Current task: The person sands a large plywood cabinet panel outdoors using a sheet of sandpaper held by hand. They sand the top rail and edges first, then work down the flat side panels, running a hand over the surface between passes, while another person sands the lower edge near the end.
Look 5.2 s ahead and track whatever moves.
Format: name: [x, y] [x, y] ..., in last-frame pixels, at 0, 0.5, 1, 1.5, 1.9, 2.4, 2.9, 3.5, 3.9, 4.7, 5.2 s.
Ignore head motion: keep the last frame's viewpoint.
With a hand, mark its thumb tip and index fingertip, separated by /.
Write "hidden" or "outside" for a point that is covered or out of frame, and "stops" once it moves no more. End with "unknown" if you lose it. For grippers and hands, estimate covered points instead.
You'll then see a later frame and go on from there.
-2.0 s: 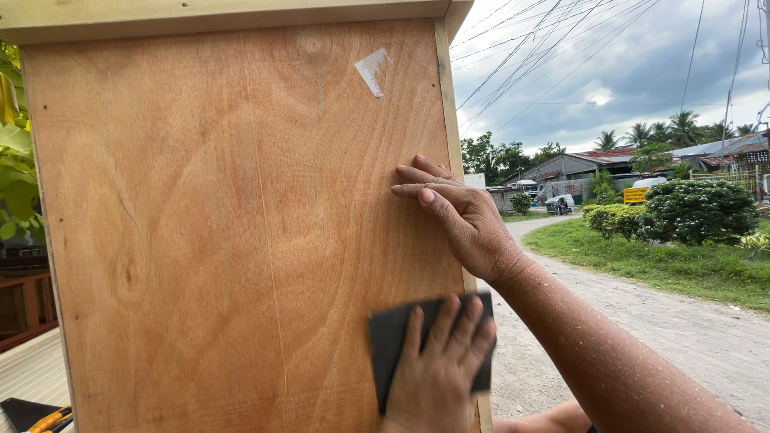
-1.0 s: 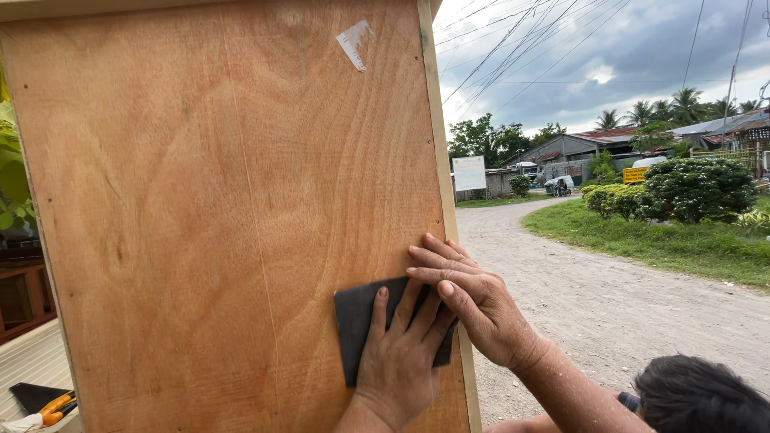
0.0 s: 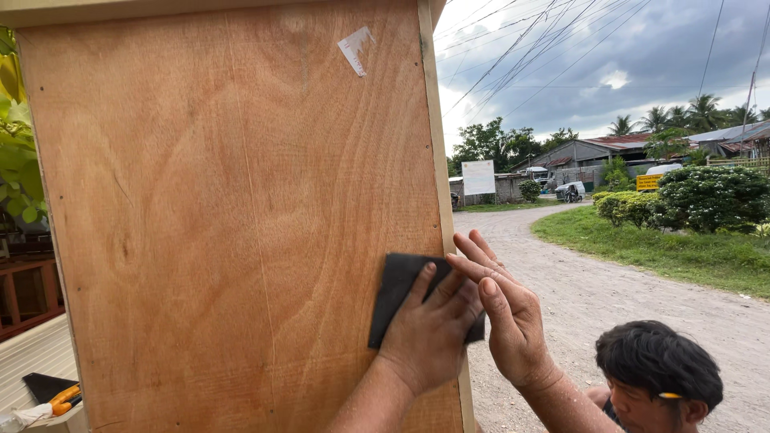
dark gray sandpaper sheet: [427, 303] [430, 303] [443, 408] [397, 321] [392, 387] outside outside outside [119, 402] outside outside
left hand: [470, 336]/[484, 296] [468, 335]/[479, 292] [495, 391]/[502, 366] [455, 344]/[457, 288] [444, 404]/[456, 354] [392, 421]/[393, 379] [337, 390]/[327, 420] [265, 430]/[238, 417] [182, 375]/[156, 338] outside outside
right hand: [485, 279]/[452, 257] [504, 276]/[471, 250] [521, 307]/[487, 278] [504, 317]/[469, 290] [486, 320]/[452, 294] [414, 358]/[383, 331] [335, 373]/[312, 348] [265, 408]/[248, 380] [243, 423]/[229, 392] outside outside

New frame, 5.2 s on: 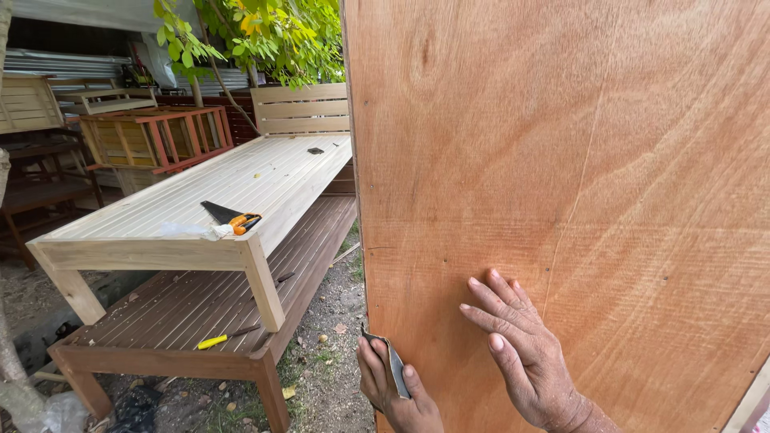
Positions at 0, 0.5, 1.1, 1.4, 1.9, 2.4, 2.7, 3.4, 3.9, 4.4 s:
dark gray sandpaper sheet: [385, 364] [383, 341] [379, 320] [368, 230] [368, 240] [366, 216] [371, 266] [356, 184] [356, 152] [367, 200]
left hand: [402, 351]/[365, 319] [414, 326]/[380, 293] [422, 310]/[390, 273] [413, 223]/[378, 184] [408, 228]/[371, 196] [397, 195]/[348, 166] [410, 238]/[358, 210] [374, 163]/[328, 143] [382, 124]/[332, 100] [392, 186]/[341, 151]
right hand: [491, 332]/[465, 305] [489, 333]/[464, 304] [485, 333]/[463, 311] [487, 323]/[465, 300] [489, 281]/[465, 253] [472, 285]/[457, 255] [469, 286]/[455, 257] [468, 288]/[452, 260] [468, 287]/[454, 258] [440, 248]/[422, 210]

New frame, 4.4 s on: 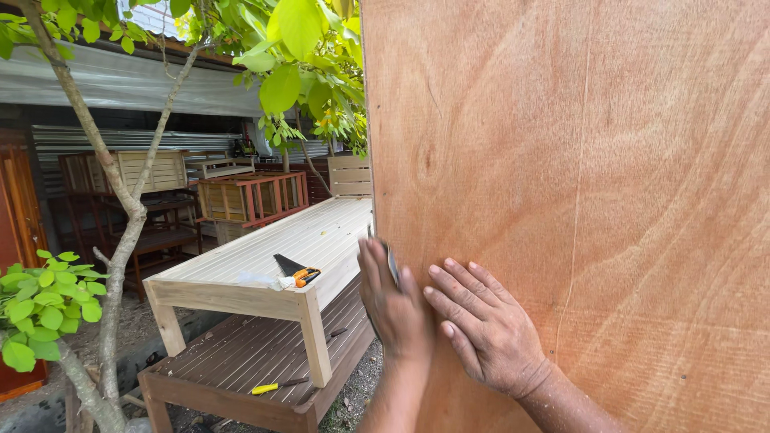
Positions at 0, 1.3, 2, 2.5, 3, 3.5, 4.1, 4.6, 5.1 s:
dark gray sandpaper sheet: [384, 271] [390, 341] outside outside outside outside outside outside outside
left hand: [405, 260]/[365, 230] [405, 325]/[376, 300] outside/[371, 419] outside outside outside outside outside outside
right hand: [444, 319]/[429, 283] [449, 326]/[432, 290] [441, 415]/[424, 384] outside/[428, 412] outside outside outside outside outside

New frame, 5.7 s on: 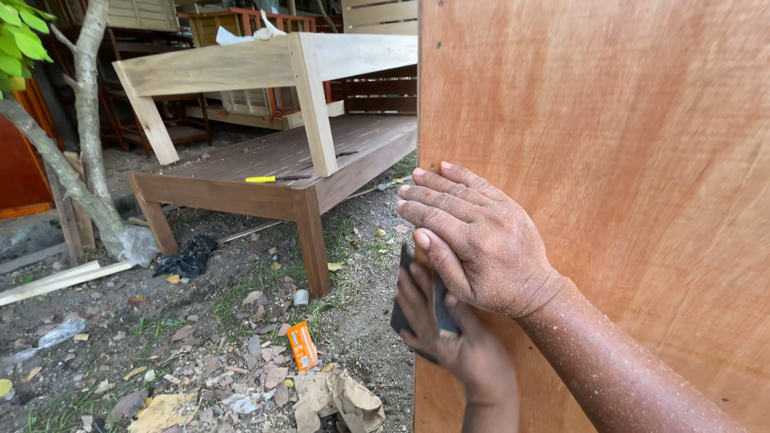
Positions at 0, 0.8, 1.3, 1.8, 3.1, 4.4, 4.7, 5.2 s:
dark gray sandpaper sheet: [423, 303] [413, 428] [407, 430] [407, 379] outside [410, 405] outside outside
left hand: [449, 293]/[410, 268] [388, 380]/[381, 360] [397, 374]/[391, 364] [409, 370]/[400, 369] outside [409, 411]/[421, 412] outside [406, 426]/[423, 424]
right hand: [419, 231]/[403, 206] [422, 237]/[402, 216] [424, 237]/[406, 217] [422, 237]/[404, 216] [408, 356]/[390, 331] outside outside outside

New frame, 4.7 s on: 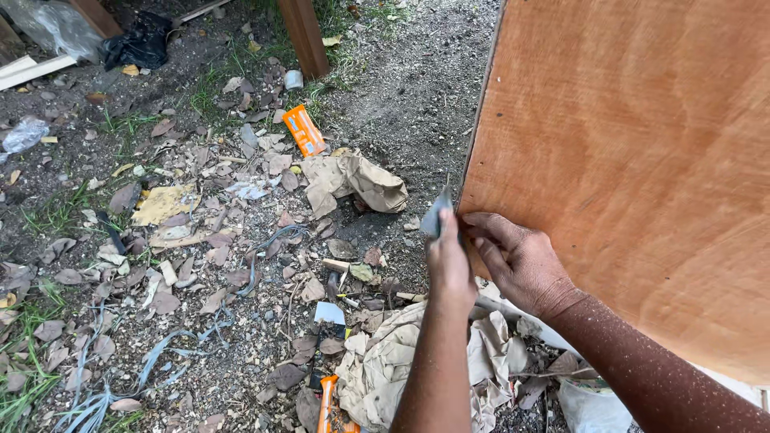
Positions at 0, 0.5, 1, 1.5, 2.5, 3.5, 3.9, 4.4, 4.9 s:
dark gray sandpaper sheet: [437, 214] [439, 200] [441, 194] [440, 194] [426, 267] [457, 203] [473, 211] [491, 182] [522, 202]
left hand: [441, 199]/[461, 199] [444, 187]/[461, 189] [442, 185]/[448, 180] [443, 187]/[449, 185] [432, 249]/[443, 258] [468, 193]/[462, 177] [499, 204]/[453, 189] [542, 180]/[490, 140] [578, 200]/[517, 155]
right hand: [473, 235]/[461, 209] [469, 244]/[459, 228] [482, 247]/[468, 234] [486, 254]/[479, 250] [525, 245]/[510, 236] [587, 229]/[566, 212] [613, 249]/[588, 231] [722, 198]/[683, 182] [754, 193]/[710, 172]

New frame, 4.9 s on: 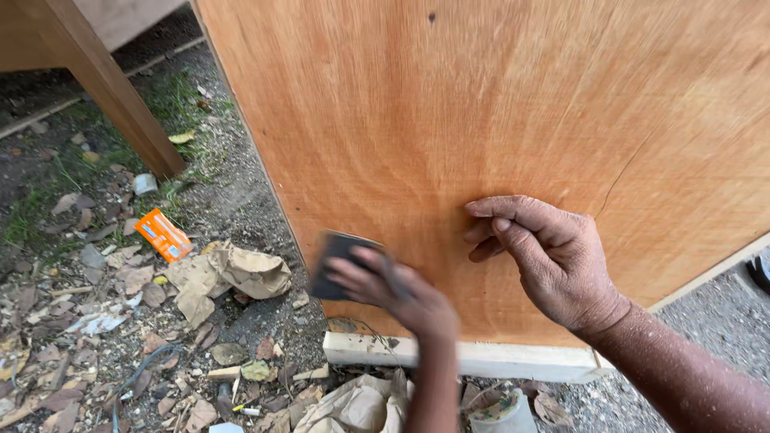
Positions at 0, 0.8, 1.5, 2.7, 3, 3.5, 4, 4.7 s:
dark gray sandpaper sheet: [354, 269] [349, 304] [338, 116] [433, 178] outside outside outside outside
left hand: [395, 256]/[339, 230] [351, 263]/[340, 262] [401, 98]/[323, 68] [488, 190]/[536, 131] outside outside outside outside
right hand: [499, 220]/[473, 211] [523, 206]/[497, 202] [632, 81]/[585, 84] outside/[601, 11] outside/[619, 9] outside outside outside

